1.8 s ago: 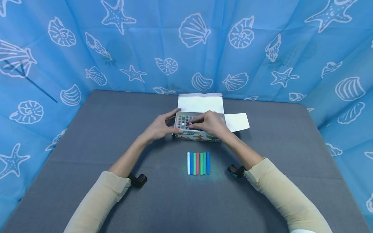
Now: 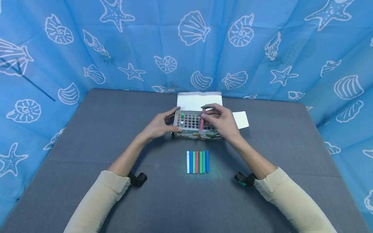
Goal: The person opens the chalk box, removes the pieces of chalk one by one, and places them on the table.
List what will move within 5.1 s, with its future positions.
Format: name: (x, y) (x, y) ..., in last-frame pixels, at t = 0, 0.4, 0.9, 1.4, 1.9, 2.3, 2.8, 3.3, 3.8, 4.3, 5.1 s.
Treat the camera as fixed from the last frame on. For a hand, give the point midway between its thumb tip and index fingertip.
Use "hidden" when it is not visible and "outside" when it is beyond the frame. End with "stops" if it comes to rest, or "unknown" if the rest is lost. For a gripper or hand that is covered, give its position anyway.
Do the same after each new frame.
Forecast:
red chalk stick: (202, 120) (209, 128) (214, 138) (216, 151) (213, 159) stops
right hand: (206, 112) (213, 119) (217, 129) (218, 143) (216, 150) (217, 152) (216, 148) (211, 137) (204, 122) (196, 115) (186, 116)

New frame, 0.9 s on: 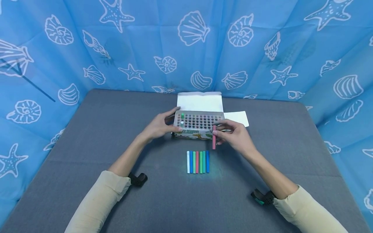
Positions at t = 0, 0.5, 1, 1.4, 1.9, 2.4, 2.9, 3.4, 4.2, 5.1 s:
red chalk stick: (214, 138) (216, 151) (213, 159) stops
right hand: (217, 129) (218, 143) (217, 150) (217, 152) (216, 148) (211, 137) (204, 122) (196, 115) (186, 116) (187, 111)

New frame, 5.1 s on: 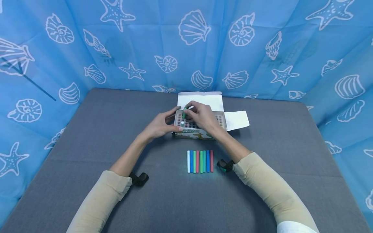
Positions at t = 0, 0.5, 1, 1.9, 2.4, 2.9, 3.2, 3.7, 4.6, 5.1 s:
green chalk stick: (185, 113) (187, 110) (196, 114) (213, 137) (217, 150) (216, 159) stops
right hand: (188, 111) (192, 104) (201, 105) (217, 127) (221, 141) (220, 149) (220, 150) (221, 148) (209, 134) (200, 120)

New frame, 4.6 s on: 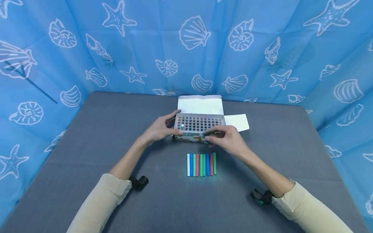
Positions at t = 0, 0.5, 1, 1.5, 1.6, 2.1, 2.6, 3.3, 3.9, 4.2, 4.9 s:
white chalk stick: (182, 126) (182, 126) (182, 126) (182, 126) (182, 126) (183, 125) (184, 124) (192, 120) (213, 134) (218, 142) (221, 161)
right hand: (208, 137) (200, 123) (191, 122) (186, 126) (186, 126) (186, 126) (187, 121) (197, 111) (217, 125) (223, 133) (225, 151)

